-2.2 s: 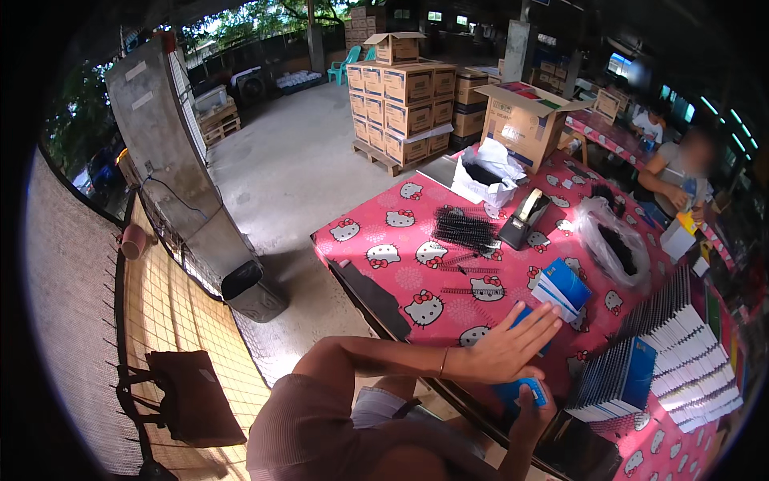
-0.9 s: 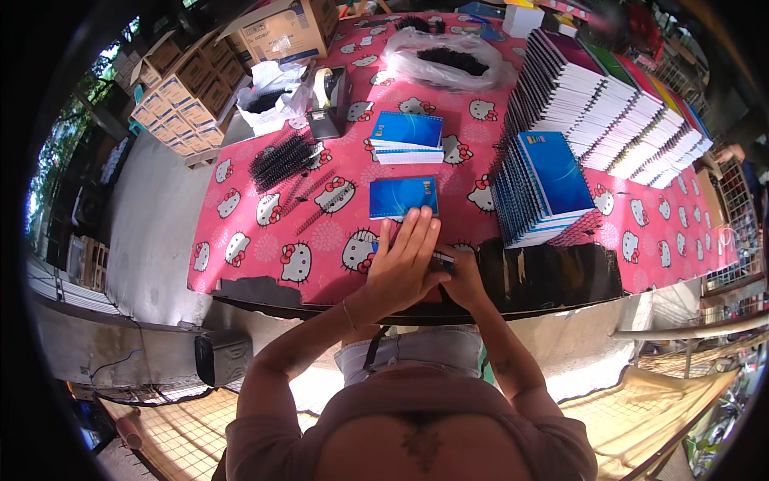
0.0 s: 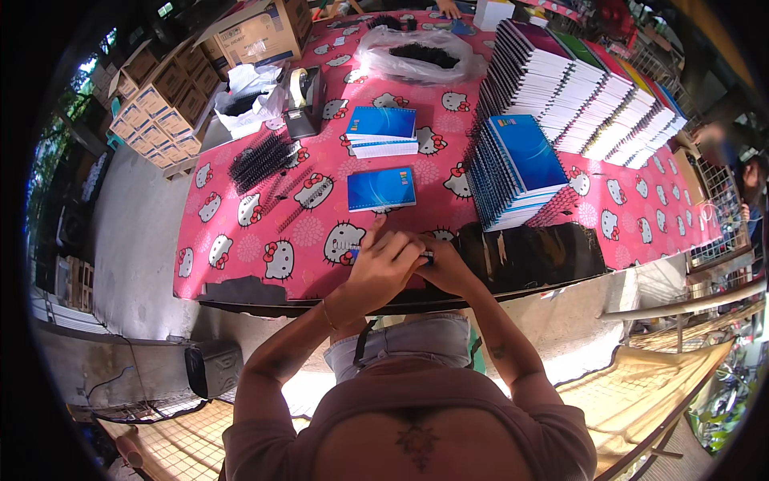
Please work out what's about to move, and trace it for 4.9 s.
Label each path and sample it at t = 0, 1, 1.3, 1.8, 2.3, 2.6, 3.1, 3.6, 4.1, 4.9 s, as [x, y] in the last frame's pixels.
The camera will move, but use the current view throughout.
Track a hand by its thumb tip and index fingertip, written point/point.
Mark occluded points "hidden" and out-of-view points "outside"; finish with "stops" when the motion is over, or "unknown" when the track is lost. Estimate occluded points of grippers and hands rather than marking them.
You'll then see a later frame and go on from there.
blue spiral notebook: [392, 255] [515, 130] [529, 151] stops
blue spiral notebook: [381, 188] [381, 188] [381, 188] [378, 187] [413, 241] [416, 240] [416, 238] [416, 239] [408, 245] [405, 253]
black spiral binding coil: hidden hidden hidden hidden [298, 189] [357, 235] [368, 219] [377, 219] [387, 220] [401, 243]
left hand: [419, 261]/[420, 246] [485, 163]/[502, 148] [493, 168]/[519, 164] [369, 216]/[377, 200] [314, 190]/[312, 181] [365, 238]/[367, 226] [368, 229]/[366, 221] [401, 252]/[381, 207] [395, 230]/[364, 177] [413, 249]/[389, 200]
right hand: [408, 265]/[404, 246] [554, 200]/[595, 176] [541, 191]/[554, 163] [520, 257]/[522, 238] [423, 246]/[427, 238] [423, 249]/[418, 231] [424, 247]/[420, 233] [424, 240]/[421, 224] [415, 246]/[411, 229] [410, 260]/[405, 240]

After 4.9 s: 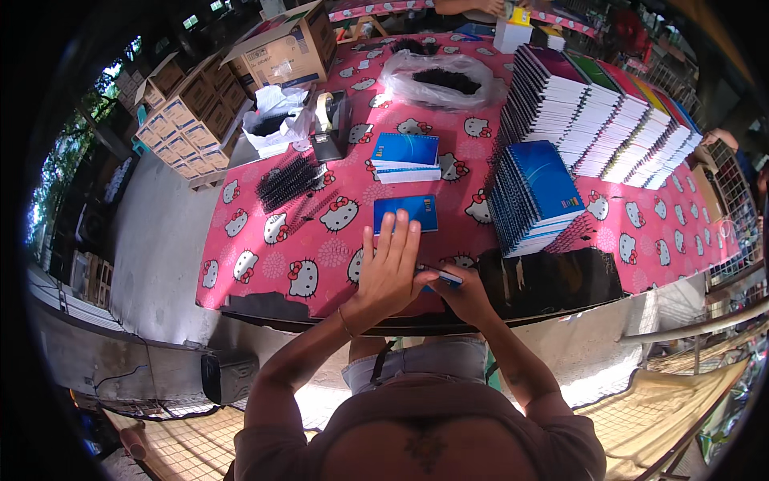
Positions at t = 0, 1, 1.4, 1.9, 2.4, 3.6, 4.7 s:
blue spiral notebook: [427, 277] [423, 278] [427, 281] [432, 281] [557, 163] [549, 173] [549, 173]
blue spiral notebook: [406, 149] [406, 149] [406, 149] [406, 149] [406, 149] [413, 151] [411, 235]
black spiral binding coil: [423, 267] [412, 270] [418, 273] [496, 217] [579, 152] hidden hidden
left hand: [434, 273]/[413, 226] [446, 318]/[442, 270] [439, 287]/[439, 272] [435, 290]/[445, 274] [549, 139]/[556, 121] [395, 142]/[380, 122] [412, 263]/[431, 214]
right hand: [431, 283]/[427, 264] [434, 291]/[427, 271] [453, 291]/[451, 270] [459, 279]/[466, 272] [577, 172]/[582, 144] [427, 174]/[447, 151] [421, 261]/[429, 211]

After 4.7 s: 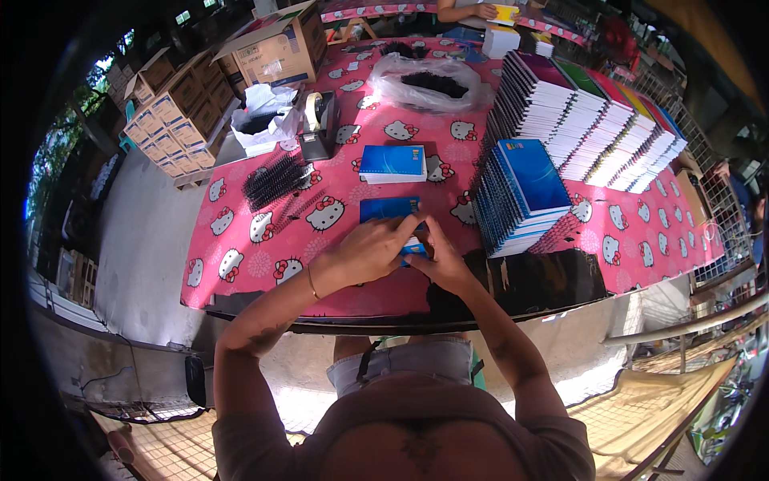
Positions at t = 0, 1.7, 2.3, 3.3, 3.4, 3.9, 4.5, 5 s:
blue spiral notebook: [399, 234] [407, 271] [412, 266] [414, 270] [414, 276] [422, 271] [414, 279] [408, 274]
black spiral binding coil: hidden [296, 195] [355, 261] hidden hidden [376, 237] [387, 249] [396, 259]
left hand: [399, 262]/[419, 214] [308, 194]/[302, 183] [357, 262]/[361, 255] [398, 270]/[379, 228] [394, 273]/[378, 240] [414, 302]/[391, 253] [417, 289]/[391, 238] [430, 321]/[413, 271]
right hand: [408, 261]/[416, 211] [420, 273]/[420, 261] [423, 273]/[418, 258] [421, 275]/[421, 261] [424, 278]/[423, 266] [428, 275]/[426, 263] [417, 283]/[415, 270] [417, 284]/[413, 272]

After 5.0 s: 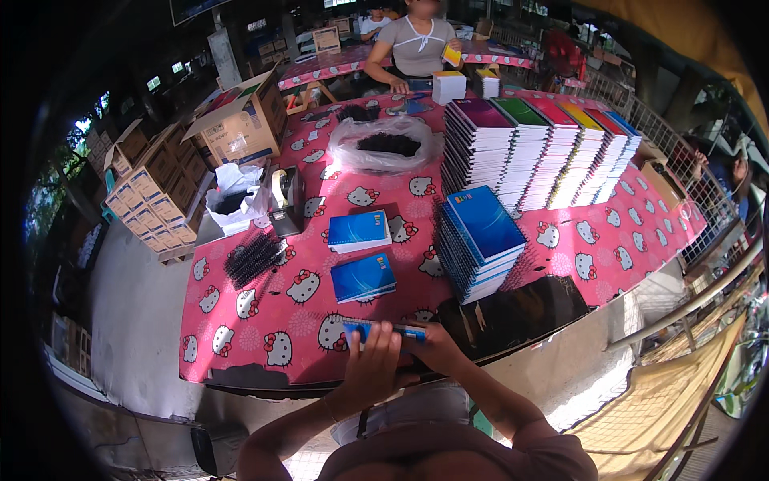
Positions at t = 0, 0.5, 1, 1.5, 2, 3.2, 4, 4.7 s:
blue spiral notebook: [384, 333] [382, 336] [383, 340] [386, 336] [388, 341] [484, 221] stops
blue spiral notebook: [363, 277] [363, 277] [363, 277] [363, 277] [363, 277] [363, 277] [398, 331] [398, 329]
black spiral binding coil: [373, 321] [371, 328] [374, 333] [383, 332] hidden [463, 232] hidden hidden
black spiral binding coil: hidden hidden hidden hidden hidden hidden [259, 274] [338, 333]
left hand: [414, 372]/[390, 329] [422, 383]/[406, 342] [414, 349]/[403, 312] [413, 342]/[400, 313] [406, 345]/[401, 329] [409, 256]/[415, 236] [271, 277]/[269, 272] [346, 334]/[346, 326]
right hand: [395, 340]/[390, 330] [400, 341]/[389, 321] [399, 349]/[392, 334] [399, 345]/[391, 326] [420, 338]/[416, 333] [547, 255]/[564, 220] [406, 334]/[409, 311] [406, 335]/[403, 323]

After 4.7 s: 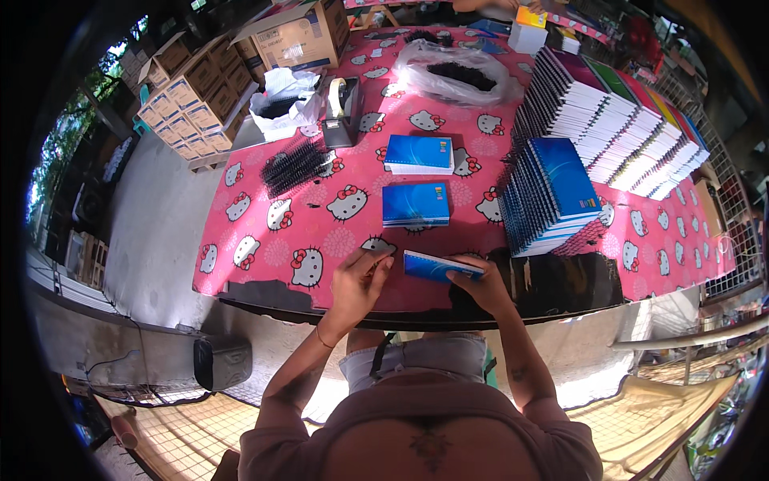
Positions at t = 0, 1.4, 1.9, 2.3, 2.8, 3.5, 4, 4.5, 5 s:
blue spiral notebook: [442, 268] [451, 272] [442, 275] [434, 272] [421, 279] [435, 279] [439, 285] [556, 212] [563, 172]
black spiral binding coil: [379, 261] hidden hidden [414, 259] [411, 269] [430, 273] [492, 257] [579, 231] hidden
left hand: [387, 263]/[388, 254] [438, 293]/[416, 240] [443, 284]/[413, 226] [451, 317]/[436, 267] [445, 338]/[441, 294] [448, 289]/[452, 272] [449, 290]/[451, 274] [558, 189]/[573, 167] [555, 142]/[553, 128]
right hand: [448, 276]/[447, 262] [448, 270]/[445, 261] [440, 280]/[438, 269] [444, 280]/[440, 262] [433, 292]/[428, 274] [448, 293]/[446, 273] [464, 290]/[467, 284] [560, 243]/[577, 197] [580, 176]/[583, 153]

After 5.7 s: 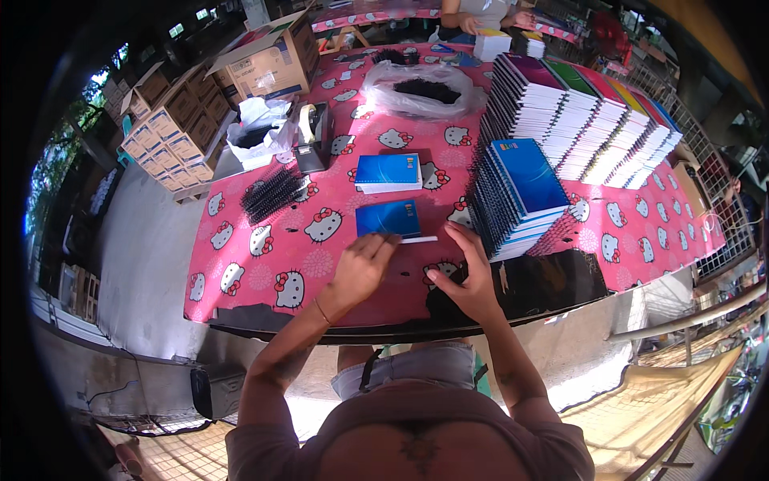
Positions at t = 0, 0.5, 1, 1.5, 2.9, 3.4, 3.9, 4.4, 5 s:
blue spiral notebook: [392, 222] [429, 281] [425, 281] [422, 282] [432, 277] [423, 278] [414, 284] [407, 283] [422, 287]
black spiral binding coil: hidden [282, 202] [356, 268] [371, 273] [395, 252] [385, 259] [390, 276] [395, 275] [417, 278]
left hand: [390, 256]/[398, 241] [297, 205]/[295, 193] [365, 268]/[368, 256] [379, 281]/[375, 267] [425, 316]/[411, 269] [435, 312]/[419, 263] [438, 323]/[428, 276] [440, 326]/[431, 281] [429, 288]/[432, 277]
right hand: [437, 264]/[445, 234] [437, 286]/[454, 267] [436, 288]/[432, 272] [434, 289]/[430, 275] [433, 283]/[433, 266] [429, 286]/[427, 272] [427, 299]/[423, 282] [423, 296]/[422, 282] [451, 292]/[448, 279]

